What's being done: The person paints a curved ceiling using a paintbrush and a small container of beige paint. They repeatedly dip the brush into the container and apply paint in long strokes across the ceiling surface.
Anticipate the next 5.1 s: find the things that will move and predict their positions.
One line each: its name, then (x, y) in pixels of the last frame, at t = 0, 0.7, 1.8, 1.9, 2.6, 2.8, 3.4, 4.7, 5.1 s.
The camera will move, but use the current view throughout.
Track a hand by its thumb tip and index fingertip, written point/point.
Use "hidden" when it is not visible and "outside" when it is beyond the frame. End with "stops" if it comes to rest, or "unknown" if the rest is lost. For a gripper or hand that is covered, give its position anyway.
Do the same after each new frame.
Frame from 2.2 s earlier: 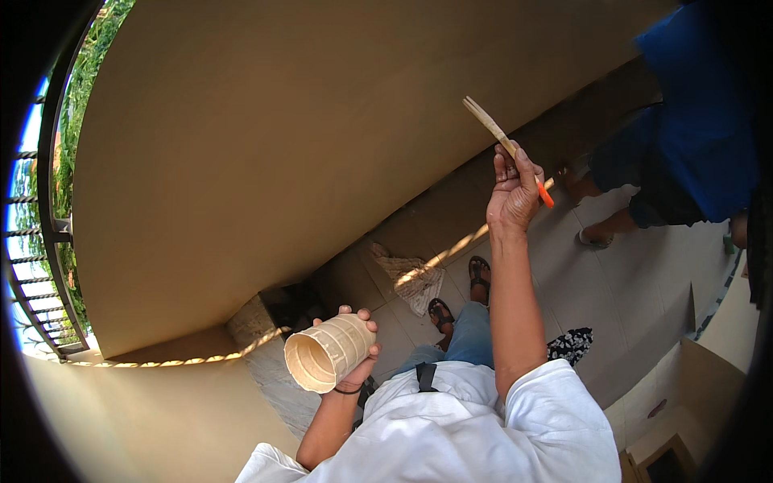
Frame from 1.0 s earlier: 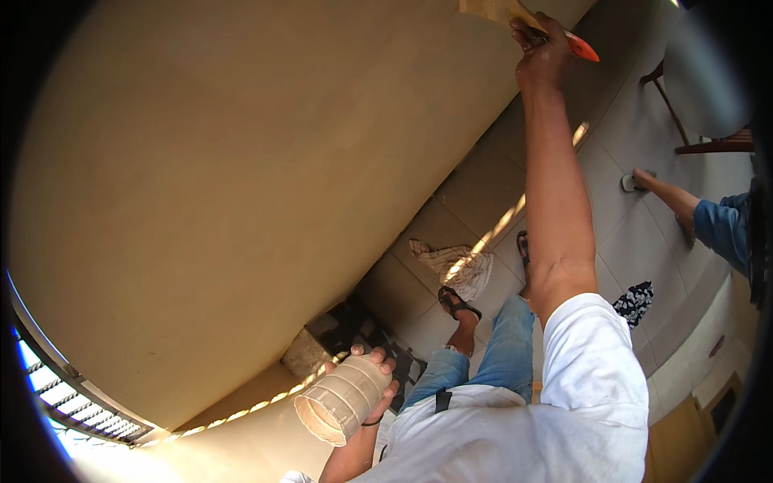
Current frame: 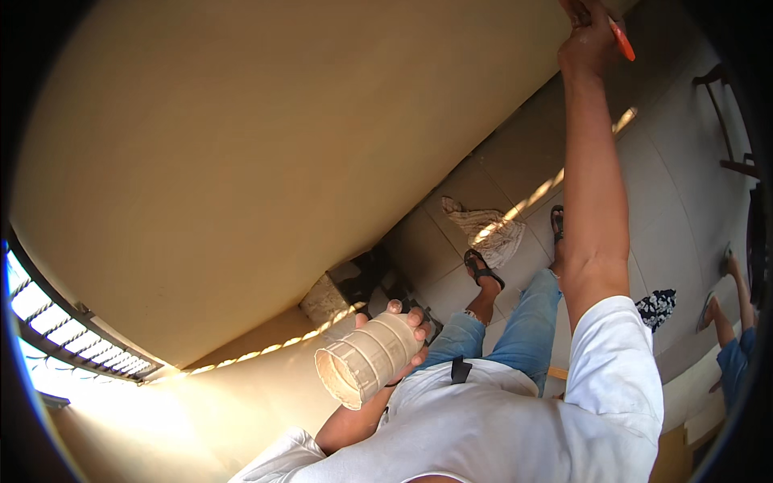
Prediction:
wooden paintbrush with orange tip: (604, 19) outside (371, 133) (370, 137) (362, 171) (434, 47) (355, 151) (389, 145) outside
right hand: outside outside (373, 129)/(382, 122) (368, 139)/(375, 132) (357, 179)/(362, 171) (441, 48)/(435, 48) (352, 155)/(356, 145) (384, 153)/(388, 144) outside

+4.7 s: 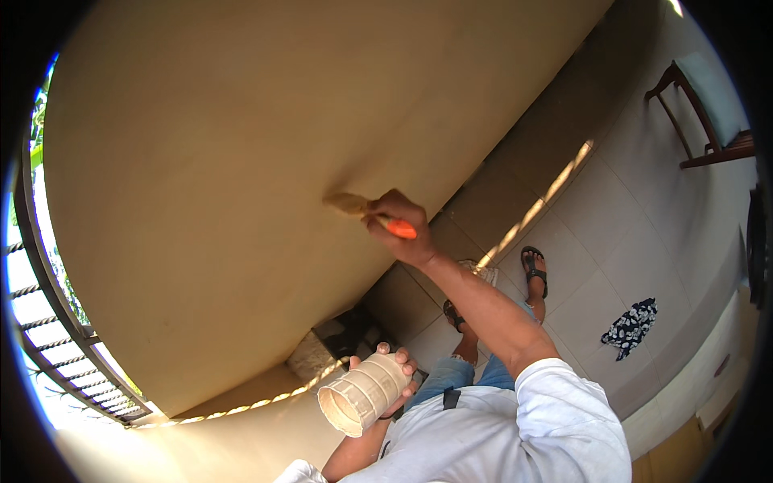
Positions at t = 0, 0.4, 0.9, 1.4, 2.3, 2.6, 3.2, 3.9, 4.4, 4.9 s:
wooden paintbrush with orange tip: (372, 213) (507, 60) (478, 54) (448, 77) (422, 81) outside (495, 235) (591, 289) (543, 147) (518, 22)
small beige plastic paint container: (362, 394) (370, 395) (392, 384) (401, 380) (414, 384) (407, 390) (422, 413) (498, 440) (510, 442) (551, 410)
left hand: (350, 360)/(380, 351) (358, 362)/(390, 352) (375, 347)/(412, 334) (384, 340)/(424, 326) (392, 339)/(438, 321) (383, 348)/(426, 332) (393, 385)/(420, 371) (480, 440)/(497, 416) (485, 430)/(498, 412) (514, 391)/(537, 355)
right hand: (369, 219)/(371, 211) (503, 60)/(509, 62) (484, 50)/(483, 51) (441, 83)/(448, 81) (420, 83)/(421, 81) outside (520, 208)/(506, 223) (622, 300)/(612, 297) (553, 152)/(552, 160) (528, 18)/(525, 23)

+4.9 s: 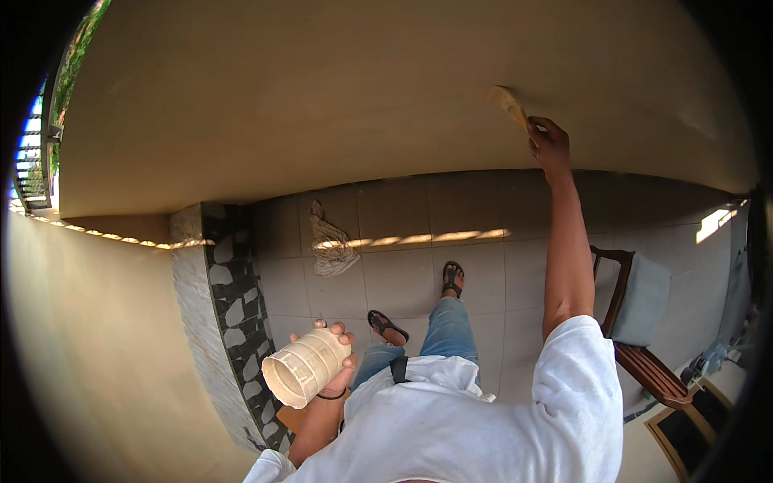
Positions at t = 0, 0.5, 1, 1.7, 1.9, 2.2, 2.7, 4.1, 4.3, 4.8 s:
wooden paintbrush with orange tip: (521, 116) (473, 113) (554, 116) (466, 120) (489, 110) (324, 153) (602, 122) (596, 78) (465, 89) (620, 63)
small beige plastic paint container: (304, 367) (286, 365) (274, 365) (272, 375) (270, 379) (264, 375) (278, 364) (310, 360) stops
left hand: (290, 337)/(315, 325) (275, 336)/(298, 327) (263, 338)/(286, 330) (260, 348)/(281, 340) (258, 355)/(276, 345) (254, 351)/(270, 341) (268, 337)/(288, 329) (295, 326)/(325, 317) (297, 321)/(325, 314) (296, 319)/(326, 311)
right hand: (530, 121)/(526, 121) (457, 114)/(463, 109) (559, 125)/(558, 116) (460, 137)/(461, 128) (475, 111)/(485, 110) (330, 170)/(332, 158) (589, 125)/(593, 121) (587, 98)/(600, 81) (455, 117)/(465, 91) (599, 79)/(613, 64)

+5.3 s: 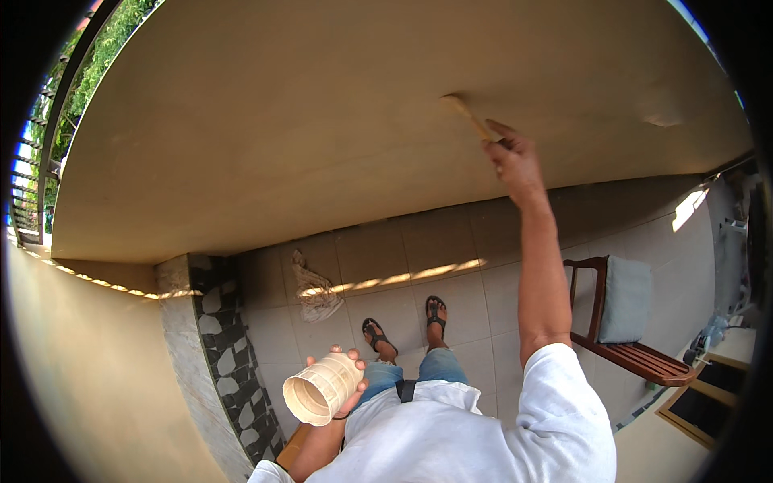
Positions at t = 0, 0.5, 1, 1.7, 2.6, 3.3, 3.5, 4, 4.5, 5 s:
wooden paintbrush with orange tip: (479, 124) (402, 134) (405, 95) (274, 157) (376, 288) (578, 312) (608, 319) (639, 309) (674, 269) (633, 223)
small beige plastic paint container: (322, 388) (284, 390) (267, 387) (255, 398) (263, 378) (439, 319) (477, 306) (539, 271) (574, 244) (579, 234)
left hand: (306, 359)/(333, 350) (268, 364)/(290, 355) (252, 362)/(270, 354) (242, 378)/(253, 369) (250, 356)/(267, 350) (433, 303)/(465, 291) (473, 294)/(501, 283) (528, 244)/(546, 246) (561, 205)/(577, 218) (556, 194)/(573, 204)
right hand: (486, 145)/(487, 127) (382, 163)/(406, 137) (403, 126)/(418, 97) (271, 172)/(287, 148) (375, 300)/(377, 298) (565, 327)/(569, 314) (595, 336)/(602, 315) (660, 315)/(644, 307) (674, 279)/(687, 267) (625, 228)/(631, 216)

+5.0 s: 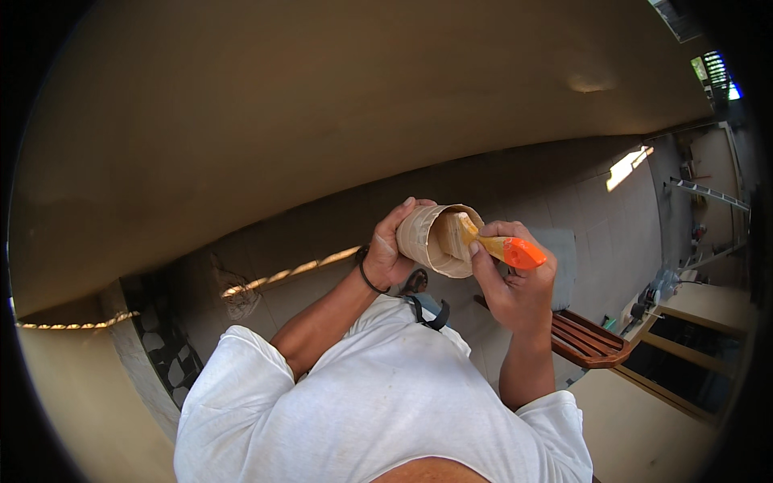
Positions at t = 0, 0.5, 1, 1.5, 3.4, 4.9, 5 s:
wooden paintbrush with orange tip: (487, 243) (478, 233) (495, 247) (494, 244) (430, 139) (452, 152) (431, 152)
small beige plastic paint container: (440, 239) (438, 238) (435, 234) (428, 237) (277, 270) (263, 278) (264, 277)
left hand: (408, 198)/(433, 205) (407, 196)/(431, 203) (405, 195)/(426, 203) (397, 199)/(422, 205) (272, 232)/(304, 236) (260, 240)/(293, 243) (262, 240)/(294, 244)
right hand: (476, 249)/(484, 236) (472, 238)/(479, 228) (488, 251)/(499, 241) (487, 248)/(494, 240) (431, 140)/(430, 144) (453, 153)/(451, 154) (434, 155)/(432, 158)

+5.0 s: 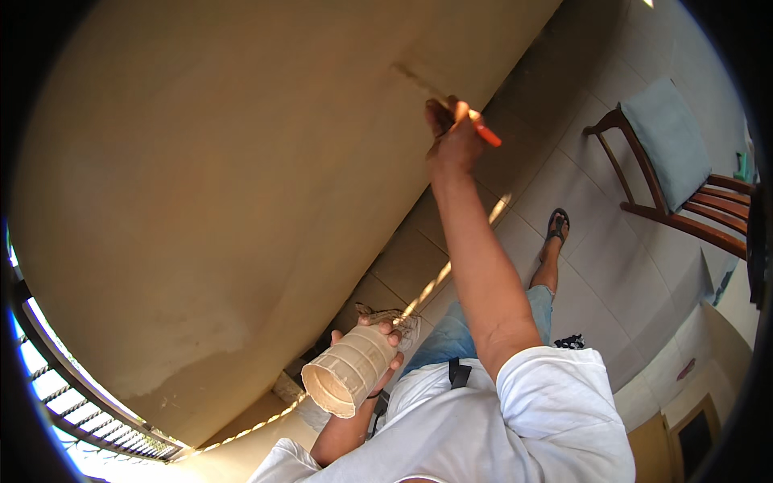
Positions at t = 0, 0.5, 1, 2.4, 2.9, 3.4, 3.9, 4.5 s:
wooden paintbrush with orange tip: (447, 104) (454, 84) (354, 246) (509, 129) (438, 4) (455, 5) (388, 141) (407, 150)
small beige plastic paint container: (348, 371) (348, 366) (347, 370) (387, 379) (399, 386) (389, 389) (386, 395) (376, 393)
left hand: (331, 334)/(362, 322) (329, 328)/(362, 315) (326, 332)/(360, 319) (364, 337)/(404, 323) (371, 342)/(413, 323) (364, 350)/(402, 331) (361, 358)/(395, 340) (353, 357)/(385, 340)
right hand: (451, 105)/(455, 108) (462, 78)/(461, 79) (364, 249)/(354, 246) (530, 152)/(524, 146) (433, 20)/(425, 36) (445, 15)/(436, 34) (392, 155)/(396, 169) (408, 153)/(406, 171)

